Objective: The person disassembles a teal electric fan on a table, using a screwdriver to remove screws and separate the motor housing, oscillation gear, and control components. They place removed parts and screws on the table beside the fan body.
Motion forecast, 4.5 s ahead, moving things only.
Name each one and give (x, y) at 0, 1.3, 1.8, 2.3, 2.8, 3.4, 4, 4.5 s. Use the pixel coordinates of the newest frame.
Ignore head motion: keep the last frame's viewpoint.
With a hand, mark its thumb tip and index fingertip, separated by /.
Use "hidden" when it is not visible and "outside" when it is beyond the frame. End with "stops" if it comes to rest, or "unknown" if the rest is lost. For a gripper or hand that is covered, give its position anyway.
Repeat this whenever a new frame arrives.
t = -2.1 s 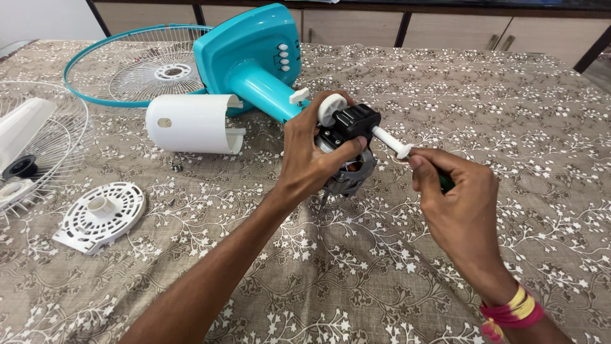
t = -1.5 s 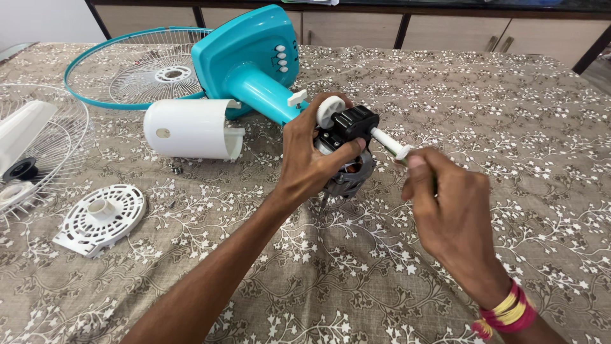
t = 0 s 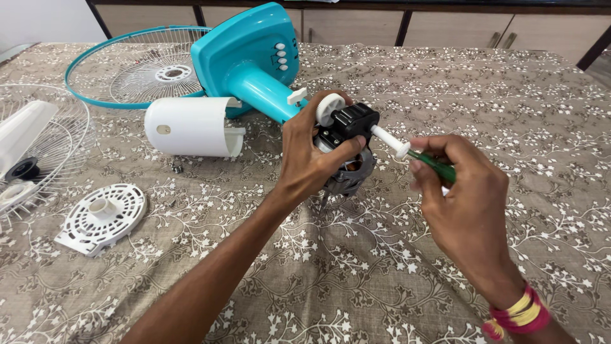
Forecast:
green-handled screwdriver: (423, 160) (427, 160) (409, 161) (422, 159) (414, 159) (415, 162) stops
left hand: (358, 144)/(348, 106) (356, 146)/(345, 107) (357, 146)/(346, 107) (339, 117)/(344, 110) (350, 126)/(343, 109) (352, 124)/(347, 110) stops
right hand: (416, 161)/(414, 149) (418, 156)/(413, 150) (421, 158)/(414, 165) (410, 158)/(413, 148) (421, 159)/(409, 160) (412, 160)/(425, 147) (405, 163)/(421, 148) (416, 165)/(423, 159)

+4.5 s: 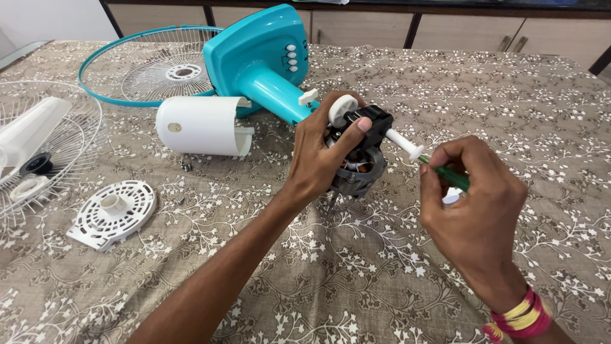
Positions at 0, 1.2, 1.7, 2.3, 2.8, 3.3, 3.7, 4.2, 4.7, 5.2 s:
right hand: (430, 168)/(436, 162) (432, 164)/(431, 169) (428, 168)/(432, 165) (423, 161)/(439, 161) (428, 157)/(438, 158) (440, 155)/(425, 162) (423, 161)/(428, 153) (433, 159)/(423, 170) (426, 169)/(428, 157) (432, 163)/(427, 161)

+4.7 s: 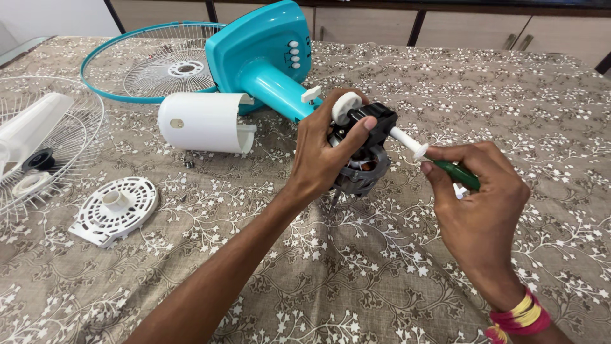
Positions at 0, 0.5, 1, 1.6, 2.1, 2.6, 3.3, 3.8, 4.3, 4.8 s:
right hand: (428, 165)/(431, 154) (435, 159)/(430, 158) (446, 153)/(427, 158) (426, 164)/(433, 150) (430, 159)/(430, 152) (444, 154)/(447, 145) (439, 157)/(436, 156) (438, 166)/(439, 159) (436, 157)/(454, 142) (441, 161)/(460, 140)

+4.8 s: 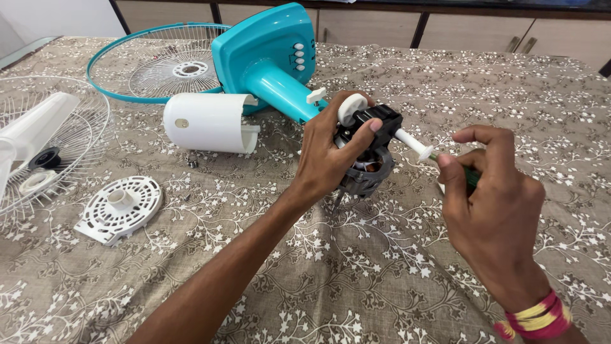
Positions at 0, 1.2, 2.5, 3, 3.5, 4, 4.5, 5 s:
green-handled screwdriver: (439, 161) (444, 166) (410, 203) (400, 198) (424, 220) (447, 192) (451, 179) (427, 170)
left hand: (379, 124)/(369, 109) (378, 125)/(369, 109) (367, 119)/(368, 113) (371, 115)/(369, 109) (377, 125)/(364, 95) (383, 127)/(362, 110) (380, 125)/(362, 109) (377, 124)/(357, 106)
right hand: (445, 164)/(464, 144) (441, 159)/(455, 146) (394, 166)/(411, 129) (406, 145)/(416, 159) (406, 168)/(435, 182) (470, 142)/(449, 169) (463, 170)/(438, 187) (437, 177)/(419, 181)

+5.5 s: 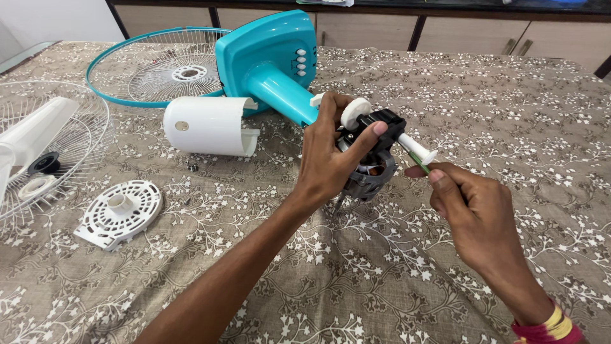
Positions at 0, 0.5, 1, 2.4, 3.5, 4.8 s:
green-handled screwdriver: (423, 167) (440, 174) (449, 173) (438, 169) (453, 171) (451, 173)
right hand: (434, 174)/(416, 180) (436, 175)/(436, 160) (439, 165)/(441, 159) (448, 169)/(443, 171) (444, 170)/(443, 158) (441, 168)/(450, 173)

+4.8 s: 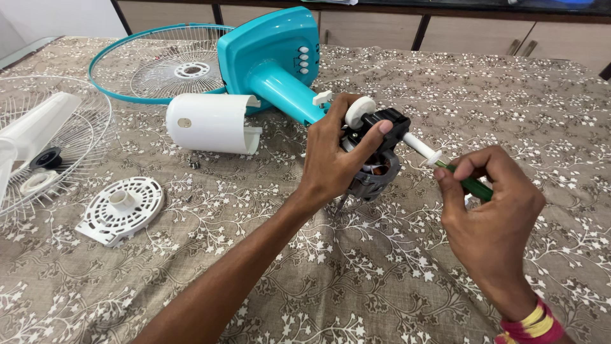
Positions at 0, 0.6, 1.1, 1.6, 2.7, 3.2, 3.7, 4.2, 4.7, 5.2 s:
green-handled screwdriver: (453, 173) (444, 171) (450, 171) (453, 116) (440, 173) (439, 173) (440, 174) (456, 175) (458, 182) (446, 174)
left hand: (388, 128)/(369, 112) (387, 127)/(369, 111) (389, 130)/(370, 110) (375, 126)/(375, 113) (392, 145)/(373, 108) stops
right hand: (443, 168)/(452, 173) (454, 163)/(460, 157) (443, 176)/(446, 189) (441, 127)/(417, 134) (451, 171)/(439, 177) (455, 169)/(443, 181) (455, 169)/(443, 179) (445, 171)/(452, 162) (443, 173)/(449, 163) (458, 168)/(466, 160)

